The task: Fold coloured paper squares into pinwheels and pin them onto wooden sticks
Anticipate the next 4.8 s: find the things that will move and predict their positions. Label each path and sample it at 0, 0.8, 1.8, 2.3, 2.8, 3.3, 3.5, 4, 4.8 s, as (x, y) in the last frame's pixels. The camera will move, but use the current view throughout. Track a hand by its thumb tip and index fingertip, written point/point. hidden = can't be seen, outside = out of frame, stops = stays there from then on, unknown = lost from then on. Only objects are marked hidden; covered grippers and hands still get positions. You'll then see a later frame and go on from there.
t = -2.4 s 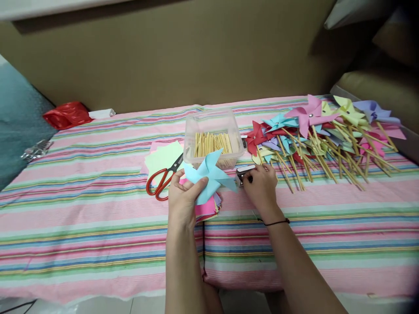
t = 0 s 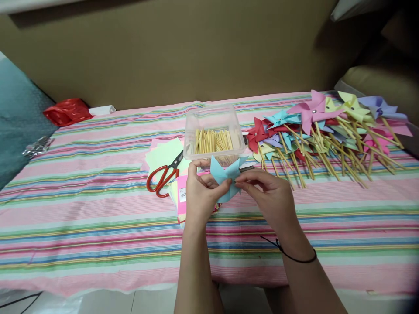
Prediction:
left hand: (234, 179)/(210, 167) (236, 180)/(212, 167) (235, 181)/(213, 165) (235, 182)/(213, 167) (235, 182)/(213, 167) (237, 183)/(219, 167) (236, 184)/(222, 168) (235, 185)/(222, 169) (234, 182)/(216, 167)
right hand: (236, 182)/(236, 182) (237, 182)/(238, 183) (236, 182)/(237, 183) (236, 183)/(237, 184) (238, 181)/(238, 181) (236, 182)/(258, 167) (237, 182)/(258, 167) (237, 182)/(258, 169) (237, 181)/(261, 162)

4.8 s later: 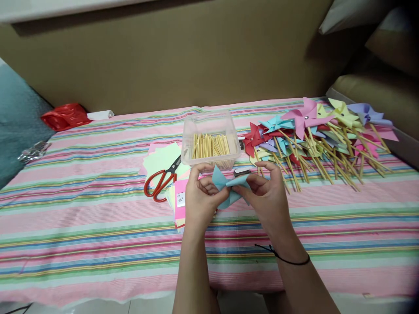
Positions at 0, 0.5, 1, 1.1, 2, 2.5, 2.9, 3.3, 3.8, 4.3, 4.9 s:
light blue paper pinwheel: (228, 185) (230, 183) (231, 184) (231, 185) (200, 180) (169, 186) (166, 192) (164, 192) (176, 188) (205, 198) (217, 204)
wooden stick: hidden hidden hidden hidden hidden hidden hidden (208, 149) (212, 145) (228, 190) (234, 202)
left hand: (231, 187)/(213, 172) (231, 185)/(212, 170) (234, 186)/(214, 171) (236, 187)/(215, 172) (201, 181)/(183, 170) (164, 185)/(155, 173) (160, 190)/(154, 176) (160, 190)/(154, 176) (174, 186)/(162, 168) (208, 190)/(188, 160) (213, 189)/(191, 154)
right hand: (233, 186)/(256, 167) (236, 184)/(255, 167) (236, 183)/(250, 168) (235, 184)/(249, 166) (242, 169)/(245, 162) (198, 147)/(201, 144) (203, 151)/(206, 148) (203, 152)/(207, 150) (207, 144)/(207, 157) (233, 197)/(226, 197) (245, 211)/(234, 209)

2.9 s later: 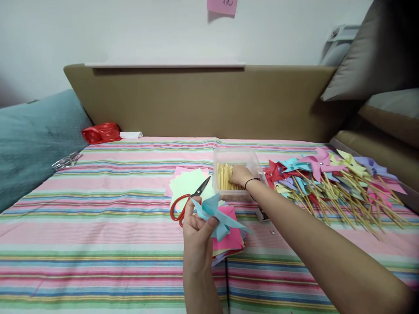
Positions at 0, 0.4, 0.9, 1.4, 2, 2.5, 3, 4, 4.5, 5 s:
light blue paper pinwheel: (215, 216) (216, 216) (225, 214) (254, 227) (270, 235) (269, 240) (270, 239) (275, 239) (274, 246) (282, 245)
wooden stick: hidden (231, 176) (258, 179) (271, 222) (281, 235) (284, 238) (286, 236) (290, 238) stops
left hand: (216, 214)/(200, 199) (218, 214)/(202, 199) (229, 212)/(208, 192) (261, 220)/(232, 188) (271, 220)/(236, 184) (267, 216)/(230, 181) (267, 215)/(236, 184) (269, 217)/(244, 185) (270, 221)/(235, 181) (277, 223)/(241, 180)
right hand: (226, 178)/(229, 175) (227, 179)/(230, 177) (255, 178)/(252, 188) (278, 229)/(269, 228) (292, 246)/(285, 242) (290, 247)/(285, 238) (293, 243)/(289, 233) (299, 244)/(295, 236) (297, 244)/(292, 238) (296, 247)/(294, 239)

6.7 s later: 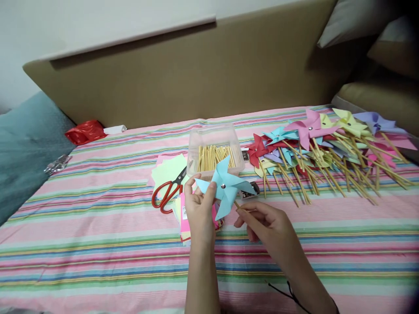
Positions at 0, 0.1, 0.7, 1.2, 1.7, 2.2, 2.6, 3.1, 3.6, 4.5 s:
light blue paper pinwheel: (224, 186) (224, 186) (225, 187) (227, 179) (222, 182) (222, 182) (226, 177) (222, 178) (225, 177) (236, 166)
wooden stick: (237, 206) (236, 206) (238, 207) (242, 198) (241, 200) (242, 201) (247, 196) (247, 196) (245, 190) (252, 189)
metal thumbtack: (223, 186) (224, 186) hidden hidden hidden hidden hidden hidden hidden (236, 166)
left hand: (217, 182)/(200, 176) (221, 183)/(200, 177) (224, 185)/(203, 182) (218, 186)/(207, 174) (227, 190)/(227, 182) (228, 191)/(225, 181) (225, 188)/(213, 178) (221, 187)/(201, 180) (199, 182)/(196, 178) (186, 181)/(198, 173)
right hand: (239, 208)/(237, 214) (237, 206)/(237, 215) (237, 209)/(236, 214) (248, 208)/(245, 207) (250, 209)/(244, 207) (252, 207)/(246, 205) (256, 203)/(253, 198) (257, 204)/(252, 197) (259, 202)/(258, 197) (260, 199)/(256, 200)

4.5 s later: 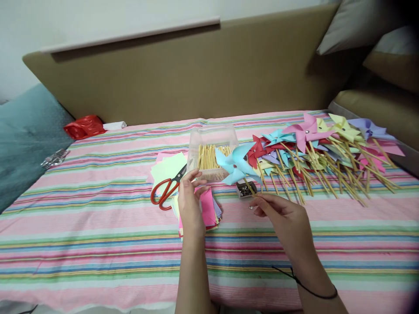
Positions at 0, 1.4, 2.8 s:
light blue paper pinwheel: (235, 166) (222, 175) (203, 171)
wooden stick: (249, 188) (238, 194) (222, 203)
metal thumbtack: (235, 166) (222, 175) (203, 171)
left hand: (186, 178)/(198, 171) (223, 182)/(215, 181) (218, 178)/(213, 174)
right hand: (257, 197)/(253, 198) (245, 202)/(241, 205) (221, 222)/(222, 228)

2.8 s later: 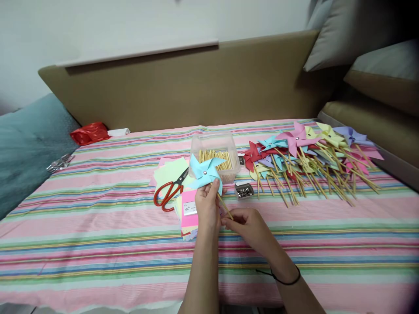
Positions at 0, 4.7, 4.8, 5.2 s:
light blue paper pinwheel: (205, 173) (322, 133) stops
wooden stick: (222, 202) (335, 154) stops
metal thumbtack: (205, 173) (322, 133) stops

